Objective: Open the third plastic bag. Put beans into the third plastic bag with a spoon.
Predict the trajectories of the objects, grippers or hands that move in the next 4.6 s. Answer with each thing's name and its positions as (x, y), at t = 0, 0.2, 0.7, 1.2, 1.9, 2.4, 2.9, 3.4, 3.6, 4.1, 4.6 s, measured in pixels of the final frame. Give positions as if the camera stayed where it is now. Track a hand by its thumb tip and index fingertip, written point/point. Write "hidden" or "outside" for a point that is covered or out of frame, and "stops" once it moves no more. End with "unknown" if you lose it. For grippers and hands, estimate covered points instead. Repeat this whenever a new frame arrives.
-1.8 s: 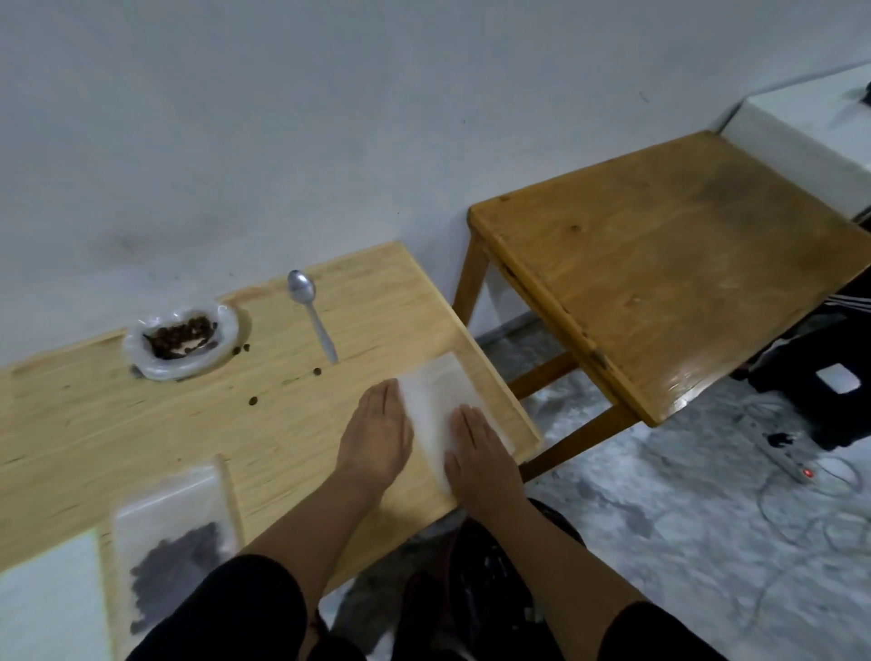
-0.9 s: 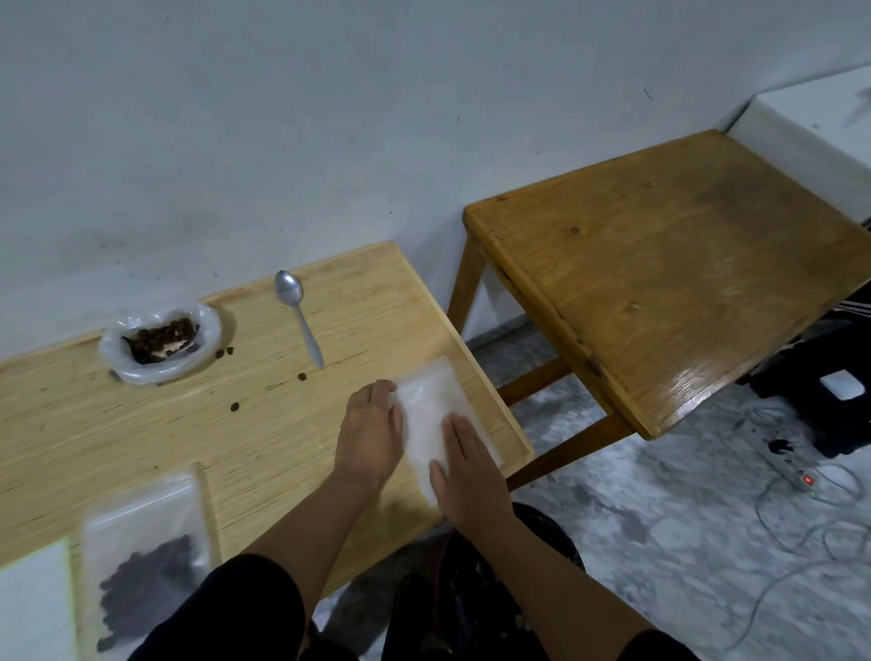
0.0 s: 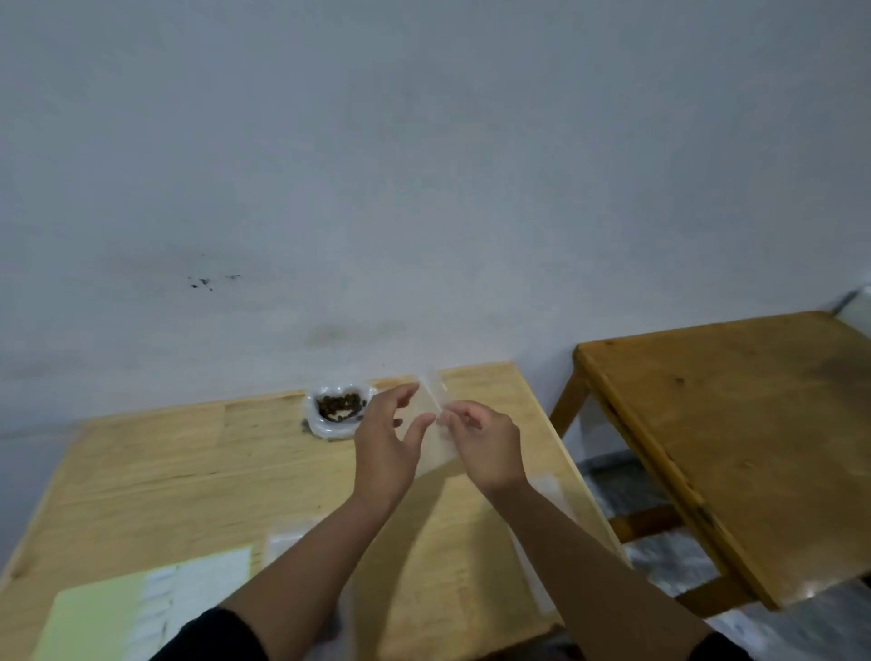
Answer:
clear plastic zip bag: (431, 433) (371, 408) (290, 403) (318, 397) (341, 418) (330, 399) (306, 408) (301, 414) (283, 420) (280, 427) (268, 428)
left hand: (428, 413)/(416, 384) (378, 411)/(369, 380) (304, 412)/(302, 388) (318, 398)/(326, 374) (335, 407)/(345, 395) (319, 403)/(333, 391) (354, 455)/(313, 359) (331, 441)/(309, 382) (316, 446)/(277, 394) (311, 449)/(260, 404) (305, 447)/(256, 402)
right hand: (447, 413)/(441, 407) (384, 395)/(367, 408) (313, 419)/(302, 409) (335, 402)/(322, 399) (351, 411)/(343, 407) (356, 400)/(335, 396) (334, 406)/(315, 394) (360, 406)/(347, 399) (425, 424)/(419, 416) (434, 431)/(434, 426) (435, 394)/(428, 393)

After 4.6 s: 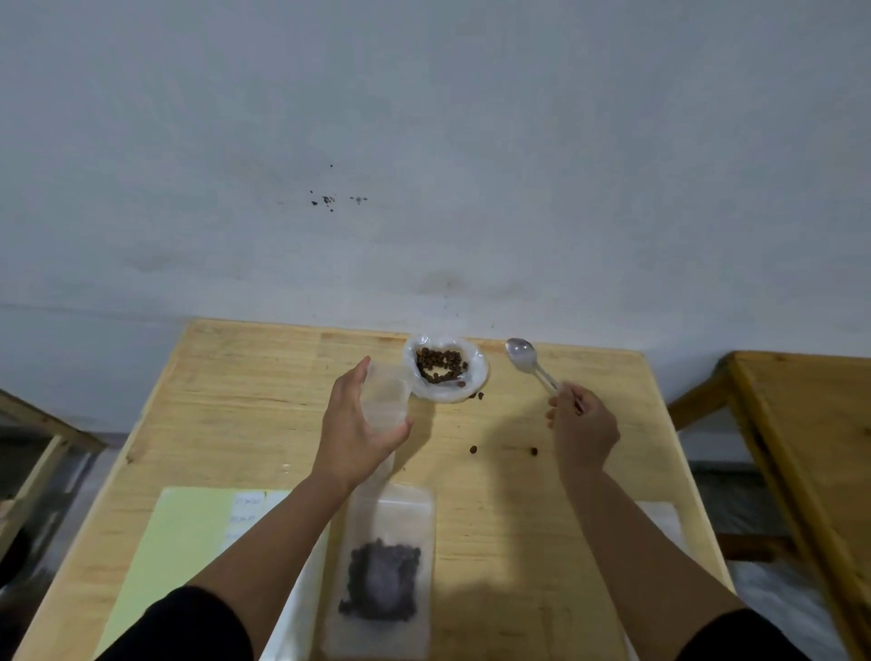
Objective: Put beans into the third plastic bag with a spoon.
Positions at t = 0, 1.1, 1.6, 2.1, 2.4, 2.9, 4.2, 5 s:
clear plastic zip bag: (385, 399) (398, 388) (404, 386) (407, 386) (410, 383) (407, 381) (414, 382) (421, 381)
metal spoon: (540, 373) (500, 368) (491, 371) (491, 370) (486, 370) (484, 343) (462, 343) (466, 364)
left hand: (412, 417)/(368, 353) (422, 402)/(377, 347) (428, 401)/(380, 348) (431, 399)/(385, 348) (433, 395)/(388, 346) (431, 393)/(389, 344) (445, 392)/(396, 341) (448, 394)/(404, 341)
right hand: (567, 390)/(557, 385) (519, 335)/(515, 360) (528, 344)/(515, 365) (534, 340)/(522, 360) (520, 341)/(509, 362) (510, 332)/(497, 344) (514, 319)/(490, 332) (507, 361)/(488, 366)

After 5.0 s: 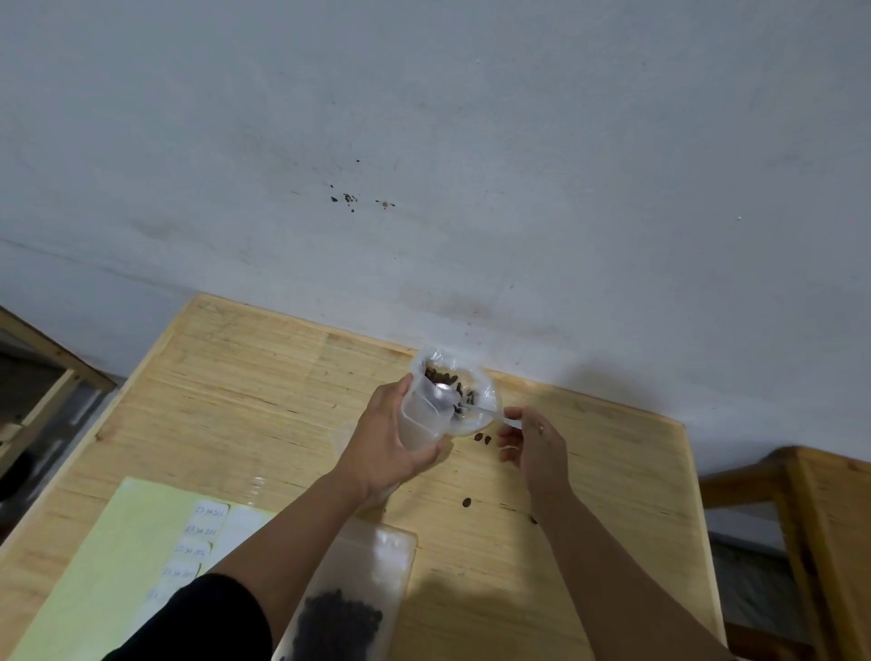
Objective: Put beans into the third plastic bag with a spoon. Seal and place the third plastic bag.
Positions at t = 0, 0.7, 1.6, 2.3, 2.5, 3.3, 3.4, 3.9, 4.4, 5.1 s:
clear plastic zip bag: (421, 420) (417, 421) (423, 419) (423, 423) (423, 422) (436, 433) (440, 438) (451, 471) (304, 573) outside
metal spoon: (476, 409) (479, 392) (497, 400) (484, 409) (502, 421) (563, 443) (564, 445) (568, 424) stops
left hand: (448, 443)/(411, 369) (449, 436)/(408, 365) (453, 442)/(413, 369) (453, 437)/(414, 364) (453, 436)/(414, 362) (453, 454)/(417, 372) (459, 457)/(421, 372) (494, 504)/(451, 369) (358, 441)/(345, 375) (347, 485)/(351, 490)
right hand: (523, 413)/(501, 415) (542, 385)/(514, 392) (551, 406)/(525, 407) (523, 418)/(501, 410) (550, 443)/(539, 431) (562, 486)/(561, 477) (561, 487)/(560, 481) (485, 425)/(477, 428) (439, 476)/(433, 445) (416, 509)/(404, 515)

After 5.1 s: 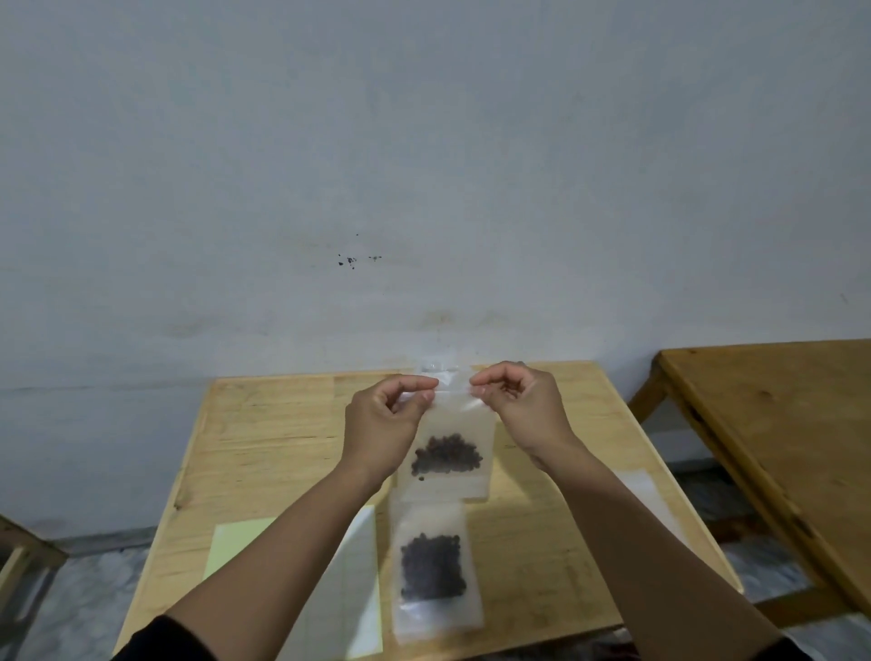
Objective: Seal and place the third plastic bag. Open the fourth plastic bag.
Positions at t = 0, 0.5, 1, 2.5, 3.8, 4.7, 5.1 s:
clear plastic zip bag: (446, 442) (454, 456) (437, 554) (440, 536) stops
clear plastic zip bag: (649, 504) (649, 504) (649, 504) (638, 506) (617, 431) (467, 371) (474, 366)
left hand: (430, 390)/(436, 384) (449, 400)/(447, 400) (414, 506)/(413, 477) (603, 495)/(589, 460) (597, 405)/(575, 380) (458, 363)/(452, 345) (463, 369)/(457, 341)
right hand: (471, 389)/(469, 381) (450, 402)/(456, 400) (448, 503)/(443, 504) (634, 533)/(654, 500) (629, 414)/(625, 418) (466, 374)/(464, 377) (480, 370)/(484, 370)

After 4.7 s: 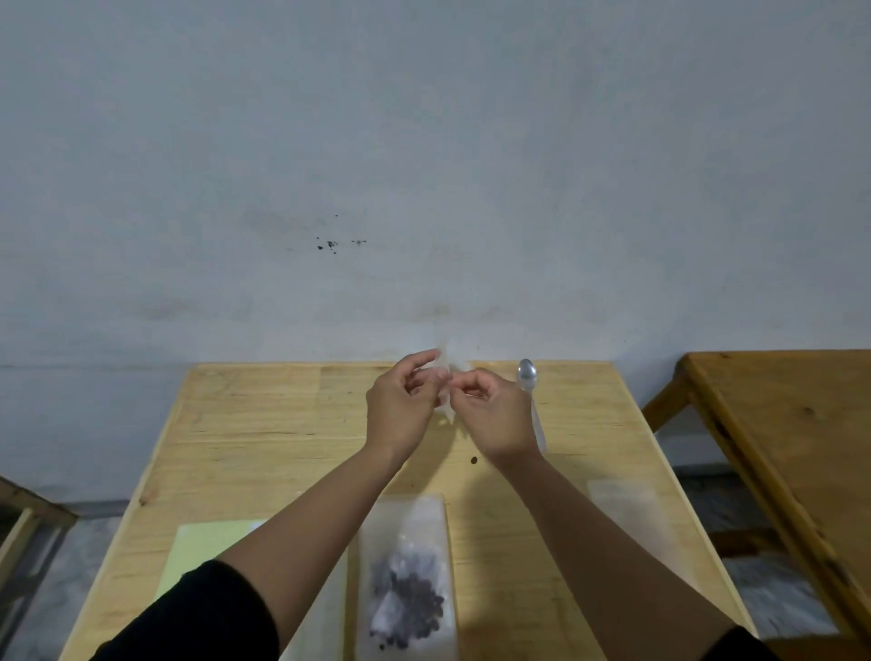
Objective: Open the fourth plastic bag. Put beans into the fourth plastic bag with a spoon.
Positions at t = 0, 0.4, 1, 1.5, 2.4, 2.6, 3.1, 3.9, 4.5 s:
clear plastic zip bag: (448, 384) (457, 378) (491, 383) (494, 380) (469, 380) (470, 382) (480, 387) (442, 396) (428, 394)
left hand: (442, 372)/(437, 350) (447, 379)/(440, 347) (467, 360)/(472, 348) (456, 369)/(471, 353) (481, 429)/(445, 336) (471, 429)/(446, 344) (495, 427)/(458, 348) (445, 431)/(404, 367) (440, 429)/(394, 367)
right hand: (450, 384)/(448, 387) (466, 381)/(470, 382) (484, 374)/(476, 370) (496, 366)/(484, 365) (476, 378)/(455, 372) (476, 384)/(454, 379) (478, 396)/(453, 389) (538, 424)/(538, 434) (543, 415)/(539, 417)

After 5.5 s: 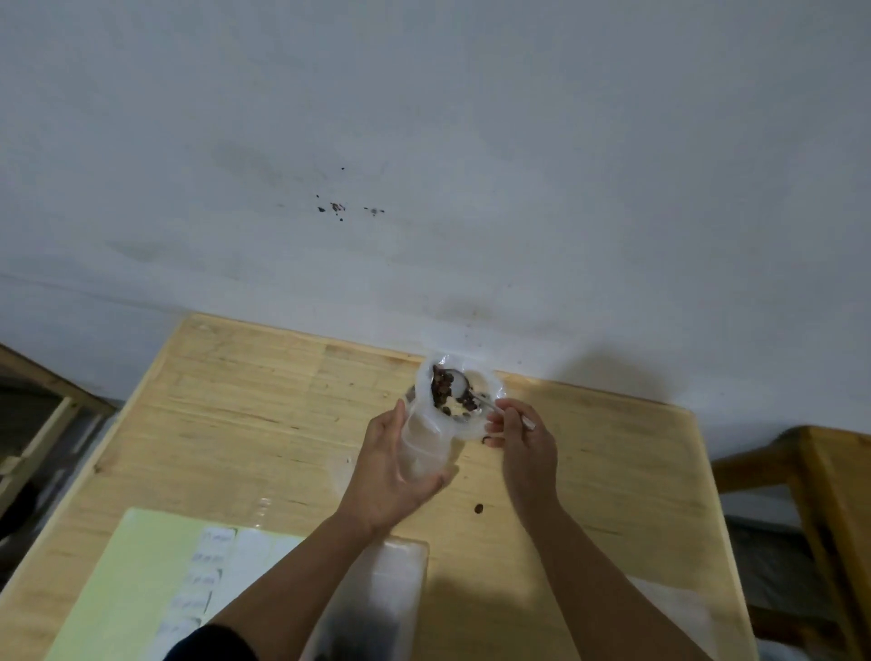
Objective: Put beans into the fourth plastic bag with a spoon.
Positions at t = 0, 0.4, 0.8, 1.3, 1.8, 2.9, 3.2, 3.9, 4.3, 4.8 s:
clear plastic zip bag: (423, 444) (424, 443) (425, 438) (424, 435) (430, 435) (433, 432) (437, 432) stops
metal spoon: (487, 402) (489, 414) (504, 406) (505, 403) (477, 412) (501, 402) (514, 401) (513, 404) (494, 419) (535, 465)
left hand: (457, 466)/(404, 387) (457, 461)/(402, 385) (457, 459)/(402, 386) (457, 458)/(405, 391) (467, 456)/(412, 395) (469, 459)/(414, 394) (470, 460)/(415, 392) (476, 455)/(422, 391) (476, 451)/(418, 386) (468, 469)/(422, 387)
right hand: (508, 411)/(495, 404) (519, 415)/(502, 412) (548, 403)/(522, 404) (549, 407)/(524, 400) (498, 409)/(479, 410) (544, 404)/(521, 401) (540, 416)/(526, 402) (550, 412)/(528, 406) (537, 429)/(517, 419) (542, 510)/(544, 490)

